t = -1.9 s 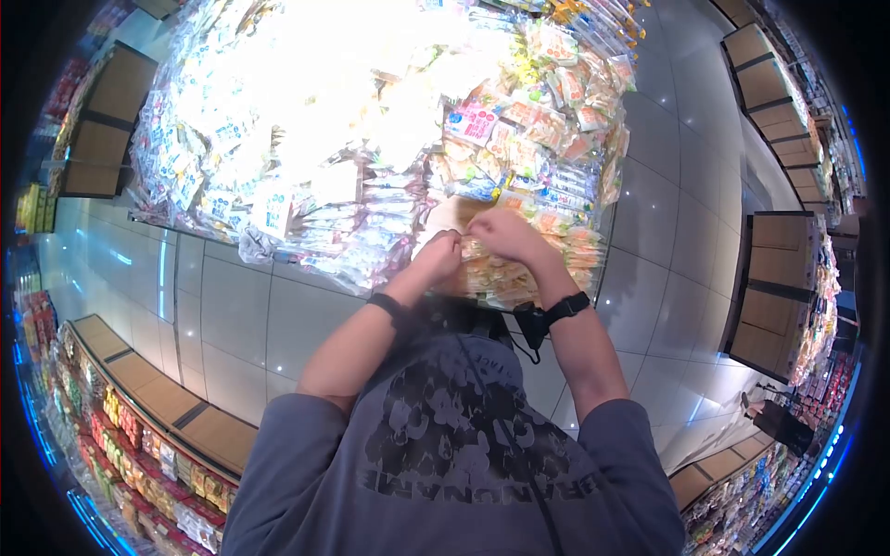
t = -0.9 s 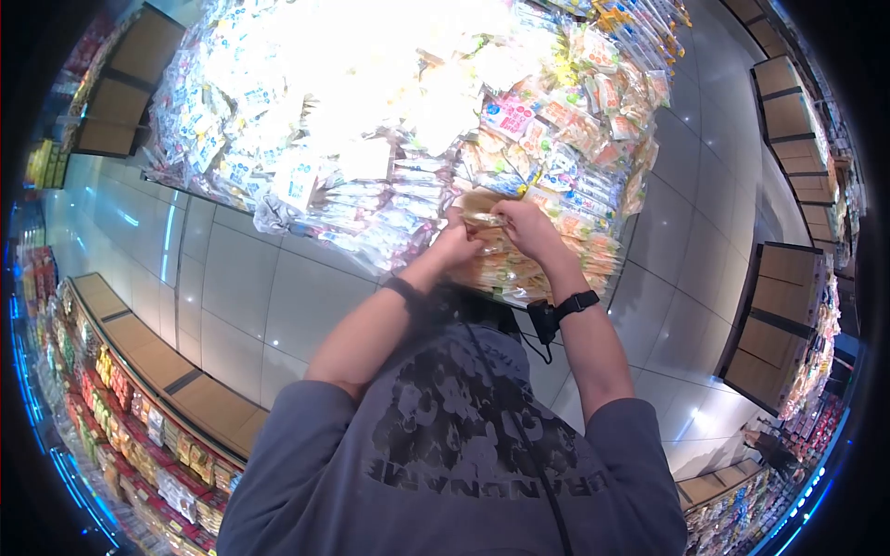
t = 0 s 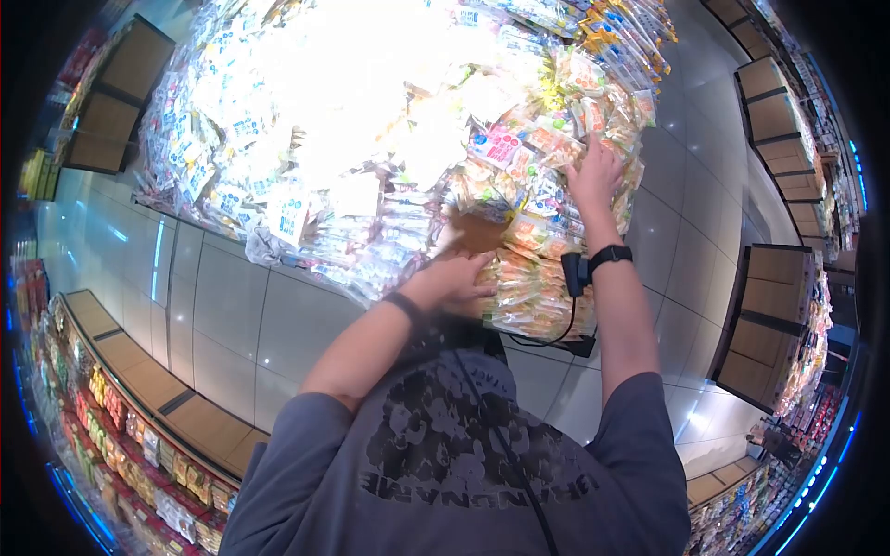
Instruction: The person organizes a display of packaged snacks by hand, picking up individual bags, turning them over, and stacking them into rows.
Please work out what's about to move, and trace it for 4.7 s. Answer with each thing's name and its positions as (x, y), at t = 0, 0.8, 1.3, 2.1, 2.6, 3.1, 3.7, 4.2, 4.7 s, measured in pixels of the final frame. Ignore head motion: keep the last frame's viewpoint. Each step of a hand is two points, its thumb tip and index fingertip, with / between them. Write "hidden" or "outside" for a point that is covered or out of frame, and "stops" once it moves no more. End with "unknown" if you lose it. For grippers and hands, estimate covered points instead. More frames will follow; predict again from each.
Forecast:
orange and clear snack bag: (590, 156) (457, 240) (473, 251) hidden hidden hidden hidden hidden hidden
orange and clear snack bag: hidden hidden hidden (583, 168) (590, 172) (543, 197) (480, 254) hidden hidden
left hand: (492, 288)/(492, 250) (487, 301)/(475, 269) (465, 273)/(464, 257) (479, 254)/(474, 252) (484, 258)/(483, 249) (484, 258)/(486, 248) (457, 243)/(464, 239) (490, 249)/(488, 246) (489, 249)/(488, 247)
right hand: (570, 164)/(589, 139) (478, 249)/(475, 246) (481, 254)/(477, 247) (577, 182)/(597, 168) (577, 182)/(607, 169) (555, 198)/(552, 187) (495, 253)/(482, 252) (610, 208)/(627, 203) (629, 221)/(635, 214)

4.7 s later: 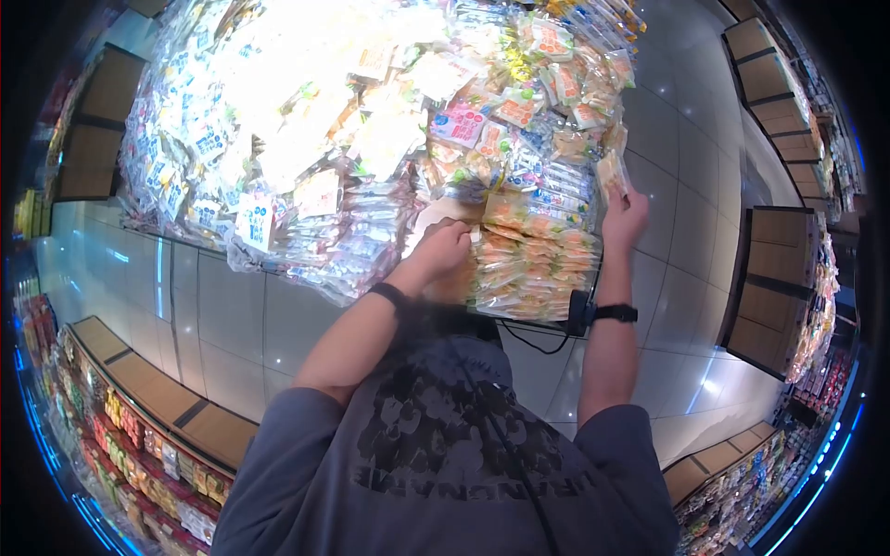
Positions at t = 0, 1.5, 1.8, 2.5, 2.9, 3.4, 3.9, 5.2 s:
orange and clear snack bag: (612, 174) (464, 205) (466, 216) (464, 226) (470, 223) hidden hidden hidden
orange and clear snack bag: hidden hidden hidden hidden (583, 108) (600, 107) (587, 92) (456, 207)
left hand: (465, 233)/(467, 230) (449, 230)/(452, 216) (442, 227)/(448, 210) (434, 219)/(435, 209) (449, 211)/(450, 210) (452, 211)/(456, 200) (461, 214)/(460, 207) (463, 218)/(436, 191)
right hand: (614, 190)/(621, 182) (482, 200)/(475, 193) (490, 218)/(467, 206) (463, 241)/(458, 220) (467, 237)/(464, 219) (594, 105)/(622, 101) (573, 107)/(598, 97) (475, 215)/(479, 209)

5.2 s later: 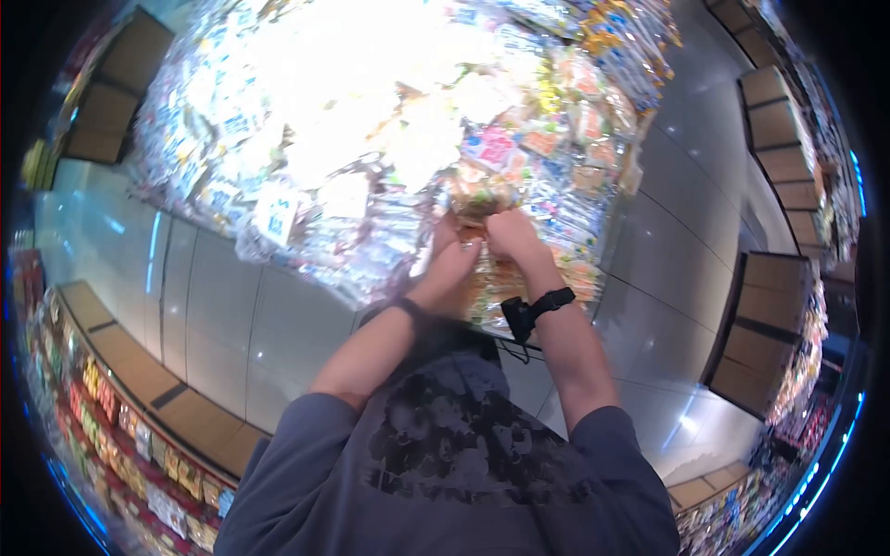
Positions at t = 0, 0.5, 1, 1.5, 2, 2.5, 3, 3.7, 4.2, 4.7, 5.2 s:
orange and clear snack bag: (630, 171) (632, 166) (625, 180) (558, 206) (468, 219) (471, 221) (472, 223) hidden hidden hidden hidden
orange and clear snack bag: hidden hidden hidden hidden hidden hidden hidden hidden hidden (453, 194) (488, 185)
left hand: (479, 238)/(456, 209) (477, 223)/(462, 220) (476, 224)/(463, 222) (476, 234)/(465, 225) (479, 234)/(450, 214) (476, 239)/(466, 218) (484, 238)/(470, 212) (476, 223)/(472, 221) (472, 228)/(471, 228) (458, 231)/(460, 217) (465, 263)/(454, 256)
right hand: (490, 236)/(494, 231) (630, 176)/(647, 175) (623, 192)/(629, 190) (583, 213)/(580, 204) (496, 227)/(480, 208) (487, 225)/(469, 209) (481, 231)/(467, 220) (486, 228)/(487, 229) (482, 232)/(488, 230) (450, 212)/(463, 189) (499, 187)/(503, 181)

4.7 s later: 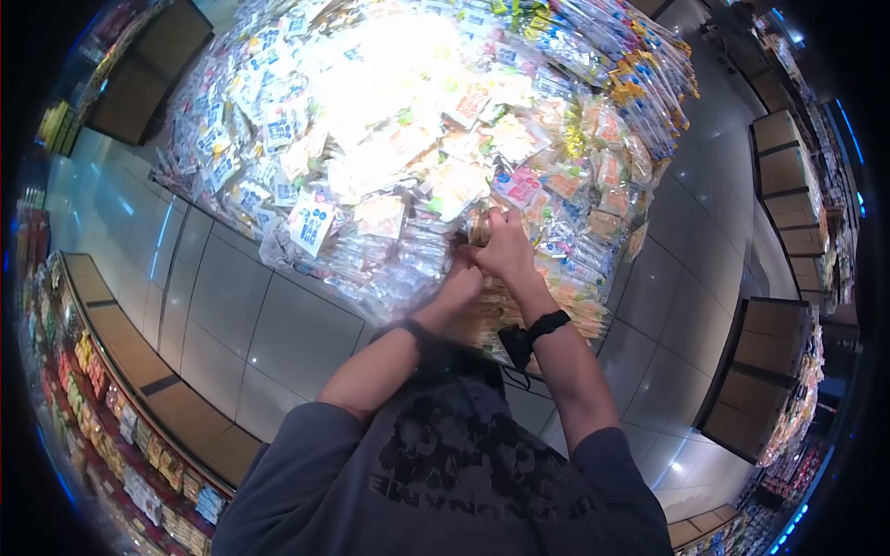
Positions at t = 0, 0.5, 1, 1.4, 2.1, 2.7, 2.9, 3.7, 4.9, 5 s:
orange and clear snack bag: (480, 227) (512, 221) (594, 265) (581, 289) (521, 294) (543, 337) (521, 332) (484, 340) (439, 297) (438, 295)
orange and clear snack bag: hidden hidden hidden hidden (451, 306) (493, 342) (485, 337) (426, 334) hidden hidden
left hand: (479, 262)/(483, 248) (482, 292)/(471, 285) (505, 265)/(487, 238) (493, 261)/(481, 246) (459, 320)/(452, 291) (470, 343)/(494, 356) (477, 345)/(489, 354) (442, 367)/(441, 322) (417, 354)/(420, 327) (417, 354)/(419, 328)
right hand: (475, 243)/(490, 222) (523, 224)/(526, 218) (602, 272)/(602, 268) (599, 298)/(600, 291) (537, 296)/(535, 283) (561, 321)/(555, 302) (526, 332)/(537, 299) (485, 346)/(489, 326) (437, 317)/(438, 312) (434, 313)/(436, 311)

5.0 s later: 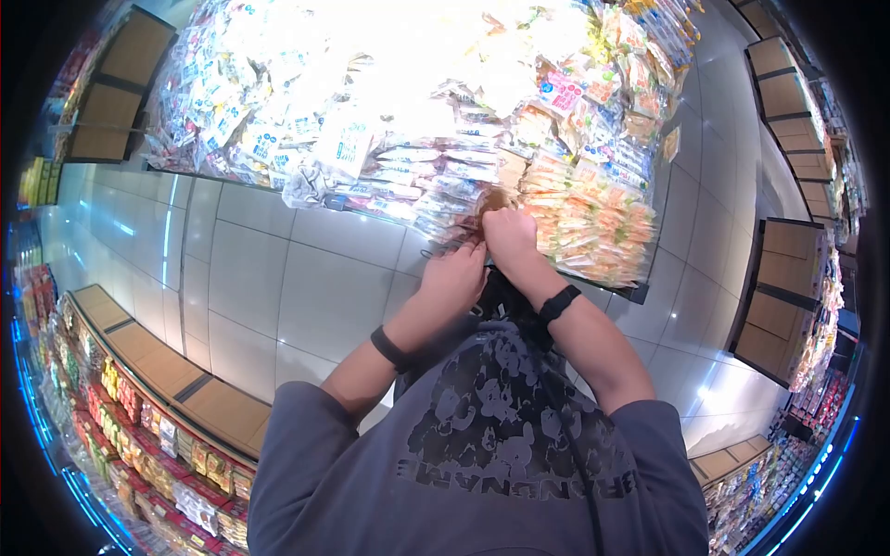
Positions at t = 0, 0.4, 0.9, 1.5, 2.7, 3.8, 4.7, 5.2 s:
clear bag of pale snacks: hidden hidden hidden (536, 234) (602, 278) (494, 216) hidden hidden
left hand: (483, 272)/(481, 243) (484, 271)/(488, 248) (534, 218)/(529, 180) (543, 204)/(510, 173) (587, 269)/(590, 265) (481, 261)/(480, 243) (519, 236)/(504, 229) (543, 240)/(506, 220)
right hand: (492, 228)/(492, 226) (497, 250)/(491, 212) (546, 281)/(535, 263) (660, 225)/(660, 211) (634, 295)/(632, 242) (502, 213)/(502, 214) (575, 166)/(570, 151) (578, 131)/(588, 96)

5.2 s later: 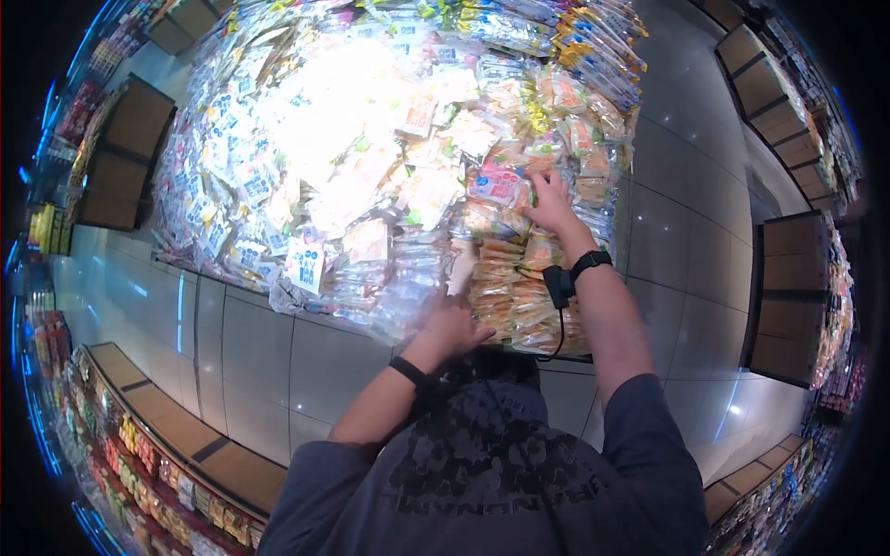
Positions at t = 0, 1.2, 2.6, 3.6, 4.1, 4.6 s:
orange and clear snack bag: (530, 193) (449, 295) (451, 297) hidden hidden hidden
left hand: (492, 327)/(461, 309) (475, 336)/(459, 326) (455, 355)/(452, 337) (430, 359)/(437, 354) (494, 246)/(469, 237) (507, 234)/(504, 240)
right hand: (522, 212)/(530, 172) (459, 306)/(457, 299) (454, 301)/(445, 295) (454, 224)/(424, 227) (620, 274)/(611, 277) (646, 308)/(637, 306)

